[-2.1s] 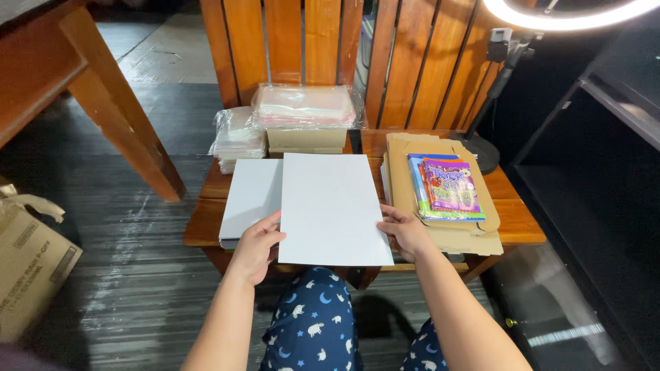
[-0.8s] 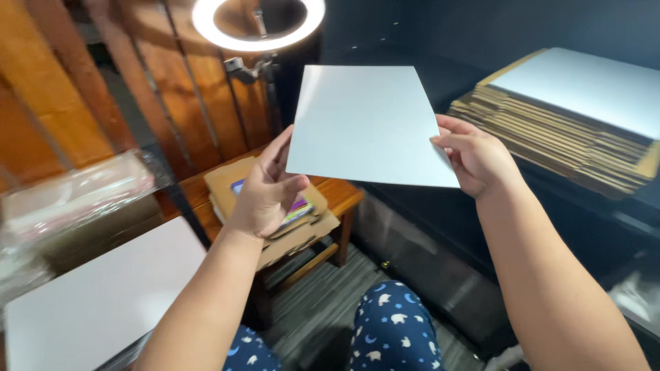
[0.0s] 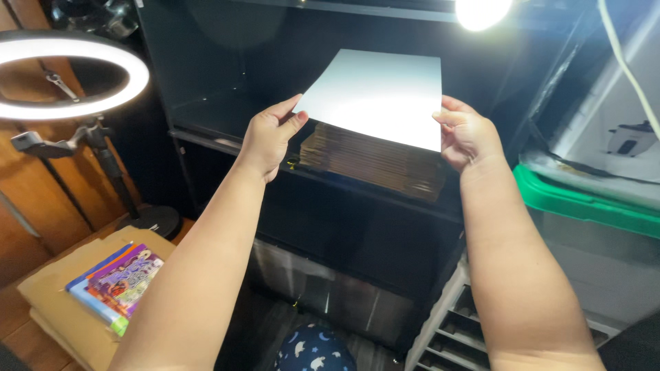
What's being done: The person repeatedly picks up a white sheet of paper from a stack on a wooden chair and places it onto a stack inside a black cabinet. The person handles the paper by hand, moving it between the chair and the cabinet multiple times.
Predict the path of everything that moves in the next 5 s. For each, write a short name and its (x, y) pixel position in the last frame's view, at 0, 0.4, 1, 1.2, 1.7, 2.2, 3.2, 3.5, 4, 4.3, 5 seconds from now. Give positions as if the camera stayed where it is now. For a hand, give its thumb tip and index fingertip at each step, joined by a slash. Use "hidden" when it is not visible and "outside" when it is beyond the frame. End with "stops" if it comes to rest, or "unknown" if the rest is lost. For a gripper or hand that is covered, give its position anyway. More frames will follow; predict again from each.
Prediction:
white sheet of paper: (379, 95) (401, 104) (397, 109) (396, 110) (395, 112) (394, 113) (393, 111) (390, 110) (391, 110) (388, 115) hidden
left hand: (306, 112)/(300, 95) (332, 108)/(328, 99) (332, 117)/(328, 111) (332, 117)/(329, 112) (331, 119)/(328, 113) (333, 122)/(326, 115) (329, 155)/(329, 121) (326, 158)/(327, 120) (322, 167)/(321, 125) (266, 205)/(250, 170) outside
right hand: (434, 115)/(440, 99) (445, 119)/(453, 106) (440, 122)/(452, 111) (440, 123)/(451, 114) (436, 124)/(448, 116) (435, 126)/(447, 117) (435, 163)/(433, 144) (438, 161)/(433, 144) (436, 162)/(436, 145) (399, 165)/(396, 156) (109, 324)/(95, 322)

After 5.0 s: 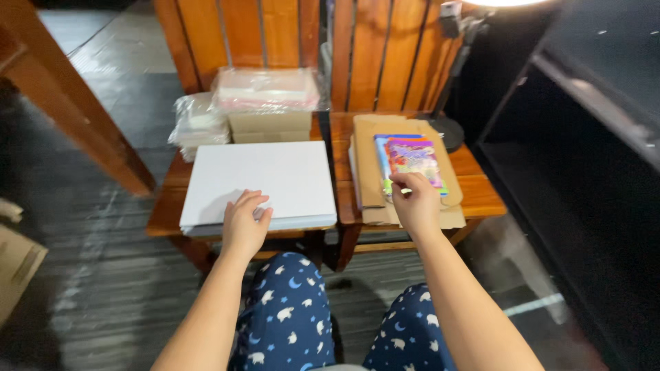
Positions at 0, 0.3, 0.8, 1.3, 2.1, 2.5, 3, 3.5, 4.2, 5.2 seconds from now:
white sheet of paper: (260, 180) (260, 180) (260, 180) (260, 180) (265, 183) (264, 183) (265, 181) (265, 180) (266, 187) (301, 196)
left hand: (271, 211)/(268, 200) (258, 218)/(250, 202) (257, 215)/(248, 202) (224, 211)/(177, 202) (220, 210)/(184, 204) (198, 193)/(157, 201) (250, 213)/(252, 215) (261, 208)/(260, 213) (259, 227)/(264, 232) (246, 201)/(248, 211)
right hand: (396, 186)/(392, 178) (328, 213)/(333, 190) (314, 219)/(323, 194) (316, 221)/(324, 196) (318, 220)/(325, 198) (319, 220)/(326, 198) (309, 206)/(308, 214) (310, 205)/(303, 212) (328, 184)/(332, 183) (357, 202)/(360, 199)

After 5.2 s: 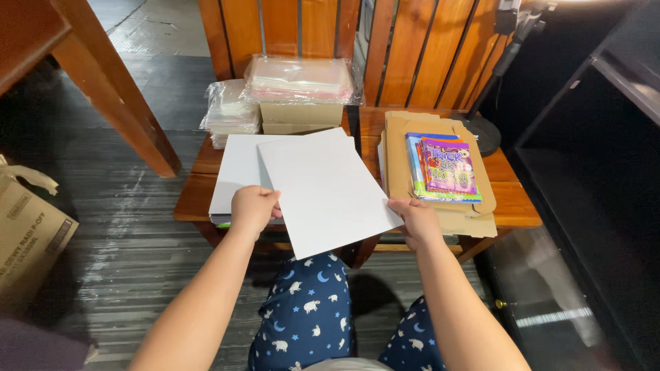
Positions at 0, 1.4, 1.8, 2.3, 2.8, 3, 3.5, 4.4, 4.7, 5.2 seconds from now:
white sheet of paper: (325, 190) (330, 178) (343, 175) (458, 165) outside outside outside outside outside outside
left hand: (277, 193)/(279, 204) (279, 194)/(278, 188) (291, 188)/(289, 180) (378, 168)/(378, 155) (593, 130)/(601, 114) outside outside outside outside outside
right hand: (388, 202)/(391, 199) (374, 204)/(377, 189) (391, 201)/(394, 184) (512, 203)/(521, 179) outside outside unknown

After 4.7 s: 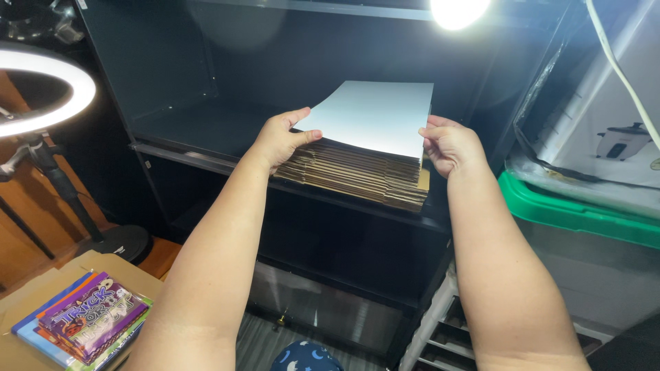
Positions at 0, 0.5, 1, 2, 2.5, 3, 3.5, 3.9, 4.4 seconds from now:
white sheet of paper: (373, 115) (375, 120) (371, 122) (374, 126) (358, 139) hidden hidden hidden hidden
left hand: (325, 134)/(307, 108) (327, 136)/(309, 113) (325, 136)/(309, 117) (309, 177)/(302, 134) (242, 238)/(222, 209) outside outside outside outside
right hand: (416, 131)/(428, 120) (415, 132)/(426, 122) (416, 138)/(430, 126) (412, 172)/(417, 154) (349, 186)/(345, 176) (134, 293)/(120, 301) outside outside outside

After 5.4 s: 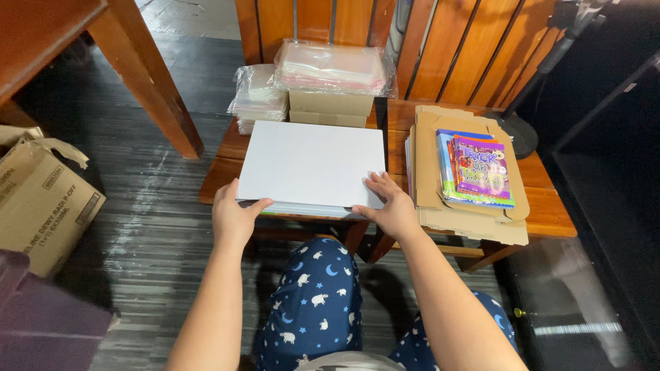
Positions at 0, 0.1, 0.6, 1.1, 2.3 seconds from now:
white sheet of paper: (313, 163) (313, 162) (313, 162) (312, 163) (341, 186)
left hand: (269, 198)/(235, 182) (269, 197)/(233, 182) (271, 195)/(223, 178) (296, 198)/(289, 193) (343, 221)/(329, 213)
right hand: (351, 211)/(367, 180) (352, 211)/(367, 180) (352, 212)/(368, 181) (353, 211)/(368, 181) (417, 180)/(435, 178)

